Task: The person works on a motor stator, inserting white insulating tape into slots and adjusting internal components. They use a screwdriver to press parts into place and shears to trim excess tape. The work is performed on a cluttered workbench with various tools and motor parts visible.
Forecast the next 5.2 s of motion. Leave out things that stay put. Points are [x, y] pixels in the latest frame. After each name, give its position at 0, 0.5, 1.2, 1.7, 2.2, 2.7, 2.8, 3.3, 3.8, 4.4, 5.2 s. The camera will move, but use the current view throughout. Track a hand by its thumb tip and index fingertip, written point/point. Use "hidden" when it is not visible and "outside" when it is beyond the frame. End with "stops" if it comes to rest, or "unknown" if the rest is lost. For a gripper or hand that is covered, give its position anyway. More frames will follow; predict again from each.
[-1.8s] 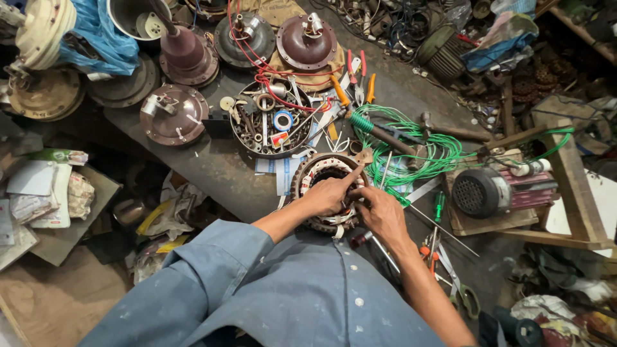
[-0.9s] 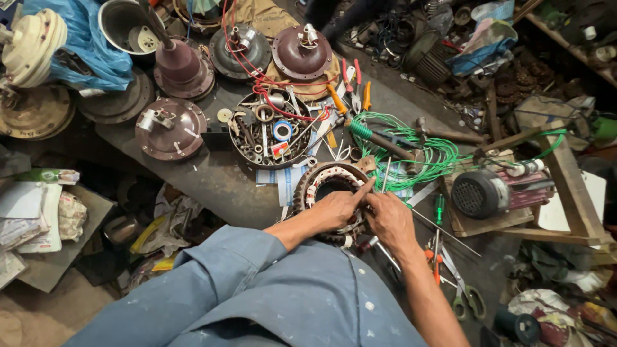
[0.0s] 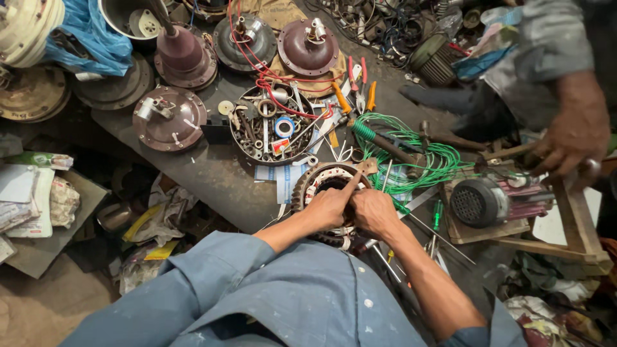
left hand: [340, 214]/[357, 166] [342, 218]/[355, 182] [344, 216]/[352, 174] [342, 212]/[347, 172] [342, 216]/[346, 171] [340, 214]/[344, 165] [342, 214]/[343, 166] [344, 215]/[347, 172] [337, 208]/[347, 178] [341, 201]/[349, 179] [347, 228]/[363, 198]
right hand: [357, 211]/[359, 207] [360, 209]/[362, 206] [354, 214]/[353, 205] [351, 213]/[350, 199] [351, 201]/[348, 191] [349, 198]/[345, 189] [349, 197]/[344, 183] [352, 204]/[348, 197] [371, 233]/[370, 223] [369, 236]/[369, 225] [361, 234]/[359, 225]

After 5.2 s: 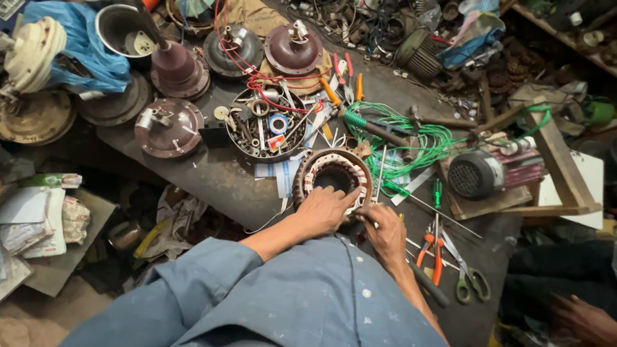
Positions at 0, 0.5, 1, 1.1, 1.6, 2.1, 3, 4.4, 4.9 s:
red-tipped mallet: [402, 254] [402, 254] [402, 254] [402, 254] [402, 254] [402, 254] [402, 254] [390, 183] [379, 176]
left hand: [347, 217]/[360, 186] [339, 210]/[352, 184] [334, 213]/[345, 177] [333, 215]/[341, 175] [343, 224]/[347, 184] [352, 234]/[343, 190] [356, 229]/[363, 211] [361, 234]/[372, 218] [362, 235]/[374, 220]
right hand: [362, 222]/[359, 213] [355, 208]/[354, 202] [346, 205]/[348, 199] [347, 205]/[348, 200] [346, 208]/[348, 203] [353, 209]/[353, 204] [367, 230]/[365, 220] [402, 201]/[371, 169] [390, 190]/[359, 168]

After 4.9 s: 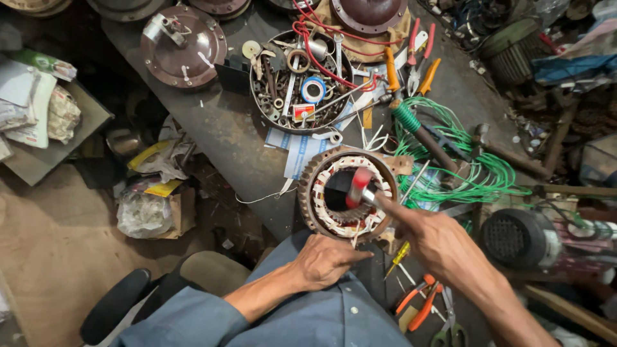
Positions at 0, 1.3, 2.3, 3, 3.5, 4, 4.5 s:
red-tipped mallet: [397, 214] [405, 266] [381, 284] [376, 304] [374, 310] [431, 294] outside
left hand: [350, 266]/[370, 257] [348, 267]/[363, 260] [342, 272]/[357, 262] [338, 271]/[347, 262] [340, 271]/[352, 261] [348, 265]/[363, 257] [344, 243]/[365, 202]
right hand: [403, 235]/[377, 194] [406, 281]/[398, 253] [381, 288]/[368, 262] [375, 296]/[353, 275] [374, 295]/[350, 271] [418, 289]/[432, 266] [352, 252]/[358, 235]

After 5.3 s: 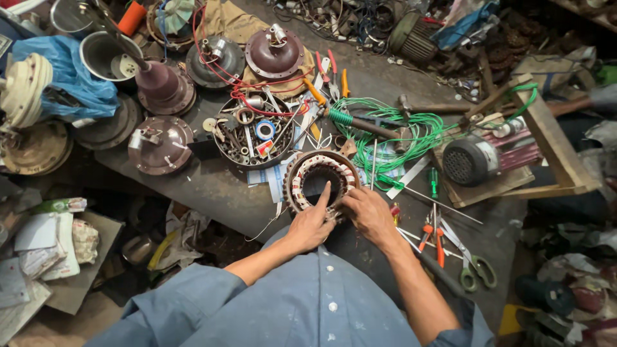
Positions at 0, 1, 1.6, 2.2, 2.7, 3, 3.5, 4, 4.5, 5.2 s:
white insulating tape strip: [337, 211] [356, 234] [338, 225] [343, 221] [341, 228] [338, 232] [342, 225] [344, 221] [353, 230] [359, 225]
left hand: [333, 221]/[325, 179] [347, 221]/[370, 204] [335, 218]/[357, 201] [334, 225]/[363, 200] [335, 225]/[362, 186] [338, 219]/[357, 183] [349, 209]/[371, 193] [340, 211]/[367, 197] [344, 221]/[379, 207] [343, 214]/[381, 188]
right hand: [345, 214]/[341, 204] [411, 241]/[413, 234] [334, 231]/[339, 222] [350, 215]/[353, 210] [351, 215]/[354, 211] [344, 221]/[350, 209] [333, 227]/[339, 221] [348, 227]/[351, 220] [352, 234]/[351, 222] [352, 217]/[359, 210]

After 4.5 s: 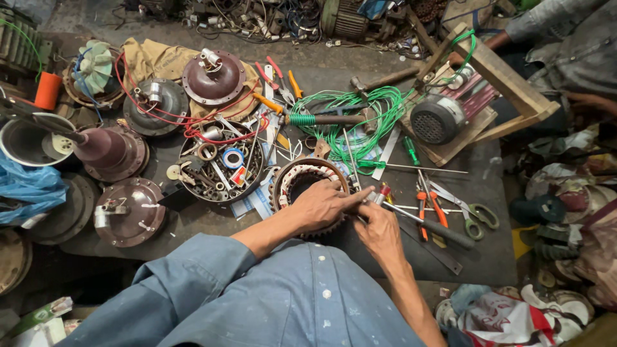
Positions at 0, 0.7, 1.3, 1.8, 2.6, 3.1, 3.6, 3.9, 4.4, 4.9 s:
white insulating tape strip: [355, 216] [358, 210] [352, 210] [353, 203] [349, 208] [351, 209] [349, 213] [349, 220] [344, 211] [345, 212]
left hand: [343, 211]/[370, 185] [340, 205]/[365, 167] [344, 205]/[367, 168] [345, 199]/[369, 164] [345, 194]/[358, 157] [343, 195]/[368, 170] [339, 189]/[363, 173] [336, 194]/[351, 155] [336, 203]/[351, 170] [337, 202]/[346, 166]
right hand: [356, 220]/[350, 209] [349, 204]/[353, 196] [342, 210]/[345, 204] [350, 209]/[354, 201] [352, 209]/[360, 211] [356, 211]/[361, 212] [353, 212]/[355, 219] [350, 218]/[349, 226] [345, 214]/[347, 210] [348, 217]/[350, 204]

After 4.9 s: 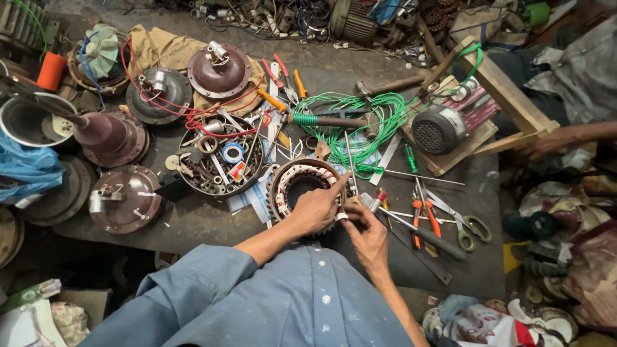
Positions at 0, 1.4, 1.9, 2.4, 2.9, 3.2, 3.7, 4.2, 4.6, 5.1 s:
white insulating tape strip: [341, 216] [343, 198] [357, 214] [356, 223] [339, 196] [337, 196] [335, 202] stops
left hand: [334, 205]/[346, 170] [337, 192]/[326, 153] [331, 196]/[328, 160] [340, 203]/[321, 178] [340, 204]/[318, 178] [338, 202]/[309, 180] [337, 204]/[308, 183] stops
right hand: [345, 221]/[347, 208] [346, 196]/[349, 192] [366, 217]/[360, 211] [365, 226]/[355, 221] [343, 194]/[333, 191] [342, 196]/[337, 191] [341, 202]/[332, 197] stops

